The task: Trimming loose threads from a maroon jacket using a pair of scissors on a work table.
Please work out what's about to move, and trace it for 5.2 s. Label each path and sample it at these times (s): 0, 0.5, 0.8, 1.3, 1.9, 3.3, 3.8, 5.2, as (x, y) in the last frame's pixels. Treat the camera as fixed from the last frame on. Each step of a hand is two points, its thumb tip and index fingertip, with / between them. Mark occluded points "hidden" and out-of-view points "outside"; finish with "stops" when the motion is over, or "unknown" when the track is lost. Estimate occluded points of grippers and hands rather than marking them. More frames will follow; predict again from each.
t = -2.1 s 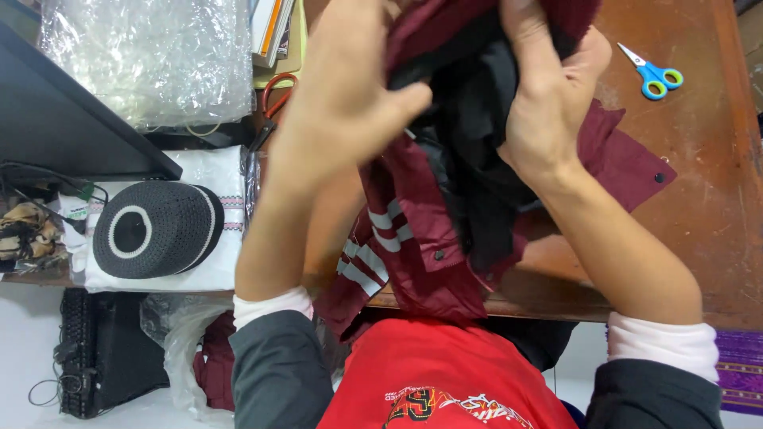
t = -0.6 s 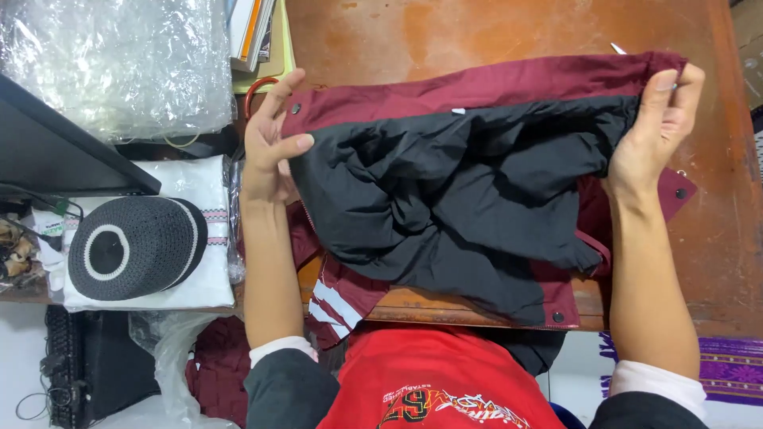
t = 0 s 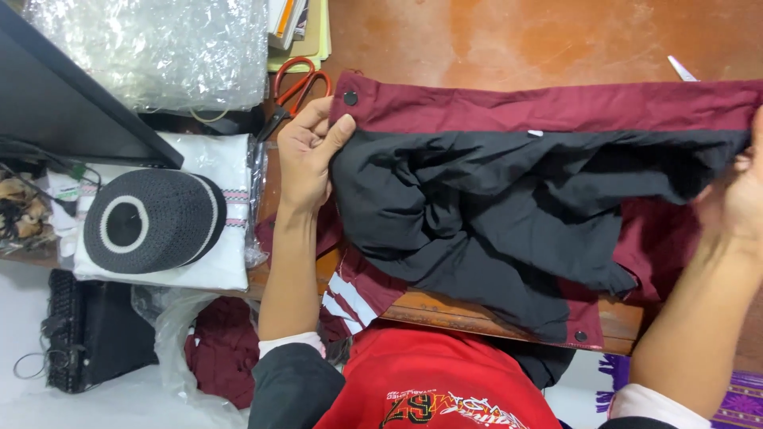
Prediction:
maroon jacket with black lining: (501, 203) (502, 208) (501, 209) (506, 205) (533, 221) (530, 219) (533, 220) (520, 218)
small blue scissors: (684, 72) (684, 72) (684, 72) (684, 72) (684, 72) (684, 72) (684, 72) (702, 108)
left hand: (348, 118)/(346, 100) (320, 106)/(333, 116) (350, 115)/(327, 143) (340, 107)/(336, 123) (561, 169)/(567, 138) (547, 161)/(566, 149) (546, 161)/(554, 158) (550, 157)/(558, 144)
right hand: (736, 132)/(742, 102) outside/(750, 127) (714, 149)/(727, 131) (716, 136)/(733, 126) (733, 134)/(743, 125) (560, 161)/(567, 150) (562, 163)/(565, 163) (694, 131)/(712, 130)

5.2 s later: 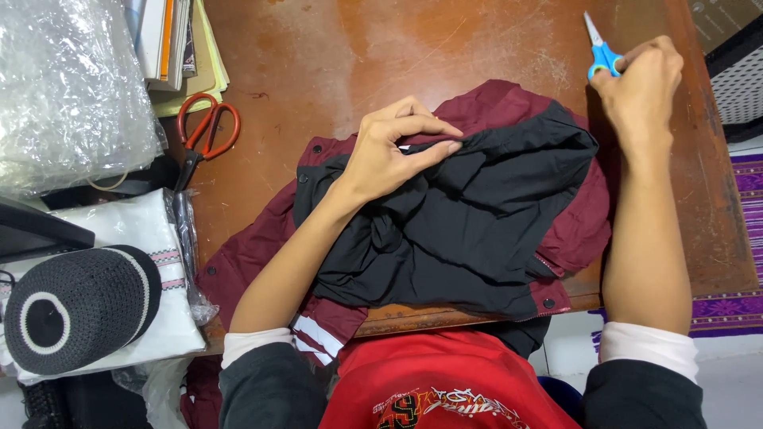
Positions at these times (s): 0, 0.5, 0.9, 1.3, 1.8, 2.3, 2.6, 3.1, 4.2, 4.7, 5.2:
small blue scissors: (602, 54) (604, 50) (506, 136) (504, 140) (503, 138) (503, 138) (510, 130) (500, 138) (489, 136) (490, 135) (521, 110)
left hand: (456, 146)/(459, 132) (448, 134)/(451, 123) (448, 134)/(445, 124) (448, 135)/(445, 127) (448, 135)/(446, 127) (448, 136)/(444, 128) (449, 137)/(446, 126) (446, 137)/(447, 126) (427, 134)/(436, 125) (430, 133)/(434, 125) (436, 134)/(435, 125)
right hand: (604, 75)/(619, 71) (616, 63)/(622, 47) (522, 149)/(543, 130) (523, 149)/(541, 134) (520, 149)/(541, 132) (522, 146)/(542, 135) (519, 143)/(540, 123) (521, 146)/(539, 135) (509, 143)/(526, 131) (515, 139)/(529, 130) (527, 124)/(558, 108)

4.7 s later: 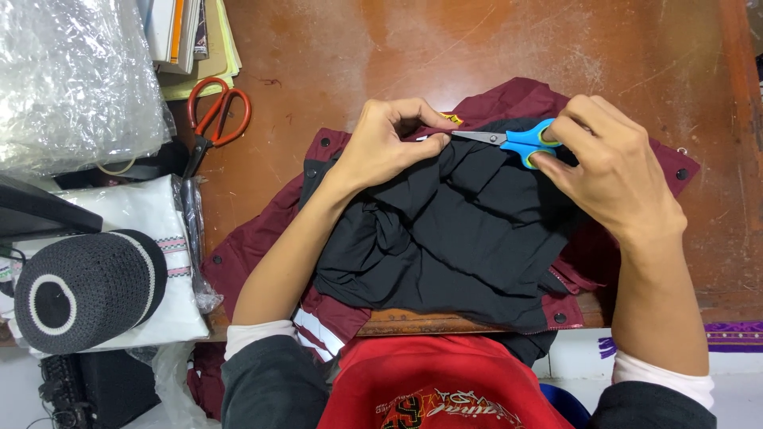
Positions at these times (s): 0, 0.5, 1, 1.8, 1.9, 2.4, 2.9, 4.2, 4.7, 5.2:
small blue scissors: (513, 141) (549, 116) (563, 117) (535, 120) (539, 120) (497, 136) (507, 130) (535, 129) (536, 158) (537, 158)
left hand: (447, 138)/(453, 130) (455, 142)/(454, 130) (482, 164)/(483, 127) (404, 69)/(410, 39) (462, 130)/(456, 82) (483, 164)/(480, 137) (480, 162)/(487, 145) (470, 151)/(470, 139) stops
right hand: (539, 147)/(555, 139) (554, 133)/(591, 118) (581, 123)/(596, 119) (548, 137)/(562, 128) (547, 137)/(572, 133) (498, 151)/(515, 149) (508, 155)/(526, 143) (544, 148)/(564, 132) (557, 177)/(581, 166) (561, 180)/(579, 163)

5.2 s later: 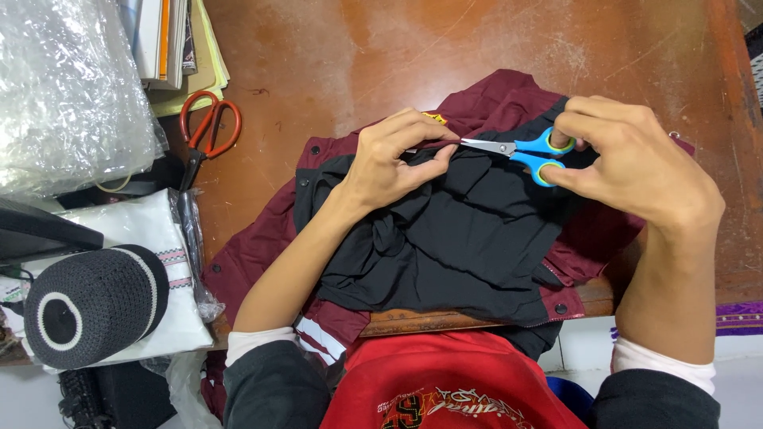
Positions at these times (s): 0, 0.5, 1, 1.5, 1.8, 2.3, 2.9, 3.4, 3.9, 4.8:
maroon jacket with black lining: (447, 214) (448, 215) (448, 216) (454, 222) (449, 233) (442, 243) (446, 231) (420, 219) (411, 202) (424, 199)
small blue scissors: (522, 150) (518, 147) (524, 141) (617, 43) (620, 43) (595, 53) (573, 56) (627, 22) (454, 8) (458, 32)
left hand: (455, 147)/(454, 136) (452, 144)/(453, 134) (451, 142)/(452, 131) (453, 141)/(452, 136) (450, 157)/(433, 110) (448, 154)/(442, 131) (459, 84)/(441, 121) (440, 81)/(439, 94) (392, 23)/(397, 32) (397, 71)/(406, 64)
right hand: (548, 170)/(564, 153) (542, 162)/(559, 147) (545, 160)/(564, 141) (625, 75)/(652, 68) (631, 70)/(653, 53) (607, 76)/(625, 79) (591, 68)/(598, 56) (606, 49)/(634, 35) (425, 55)/(444, 44) (439, 67)/(460, 52)

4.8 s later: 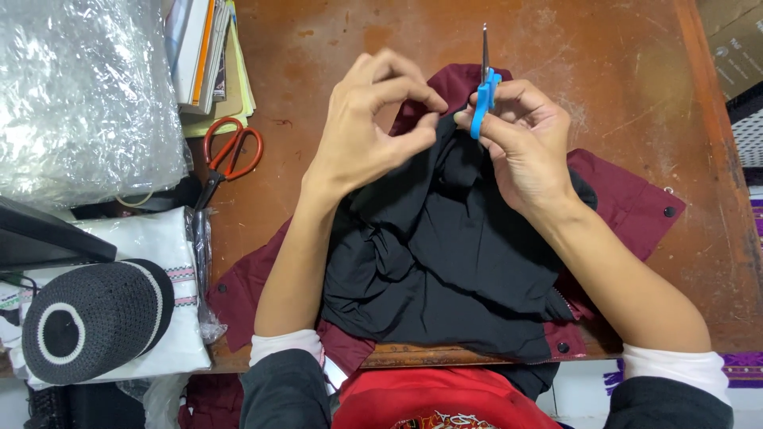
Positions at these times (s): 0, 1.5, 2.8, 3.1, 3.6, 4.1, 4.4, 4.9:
maroon jacket with black lining: (446, 232) (451, 231) (429, 232) (422, 233) (426, 238) (439, 233) (443, 233) (448, 234)
small blue scissors: (485, 87) (479, 87) (481, 80) (488, 80) (470, 100) (481, 101) (474, 101) (469, 102)
left hand: (432, 117)/(442, 112) (437, 120)/(433, 111) (239, 76)/(254, 68) (400, 114)/(388, 114) (432, 101)/(430, 110) (418, 117)/(425, 118) (429, 125)/(434, 119) (434, 132)/(439, 124)
right hand: (465, 115)/(486, 104) (466, 117)/(482, 102) (464, 106)/(482, 97) (470, 110)/(487, 100) (445, 130)/(463, 114) (452, 127)/(476, 111) (451, 127)/(471, 111) (449, 133)/(470, 115)

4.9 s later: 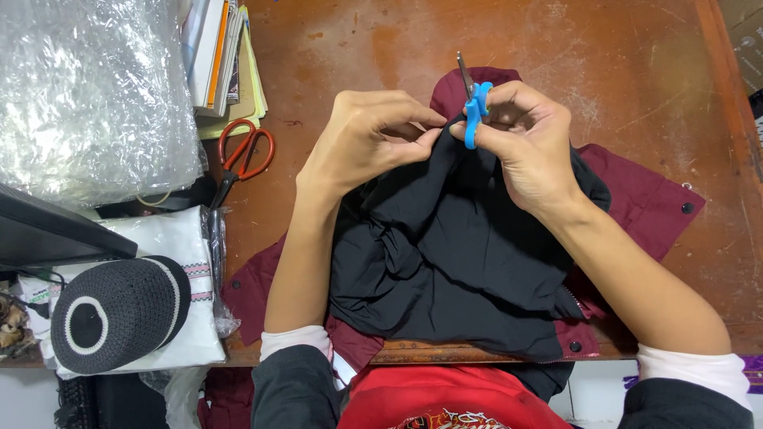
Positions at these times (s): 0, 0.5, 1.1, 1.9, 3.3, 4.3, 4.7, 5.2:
maroon jacket with black lining: (453, 232) (452, 234) (451, 235) (445, 236) (412, 237) (420, 257) (433, 245) (431, 243)
small blue scissors: (473, 101) (468, 103) (466, 103) (449, 100) (560, 87) (445, 165) (445, 165) hidden
left hand: (439, 131)/(443, 123) (437, 128)/(435, 126) (451, 129)/(446, 118) (290, 80)/(280, 103) (350, 135)/(328, 158) (401, 141)/(408, 114) (351, 192)/(336, 174) (320, 184)/(320, 158)
right hand: (454, 132)/(475, 113) (453, 131)/(476, 113) (456, 126)/(475, 113) (455, 123)/(476, 104) (589, 98)/(600, 86) (477, 154)/(470, 83) (467, 118)/(478, 131) (468, 114)/(475, 128)

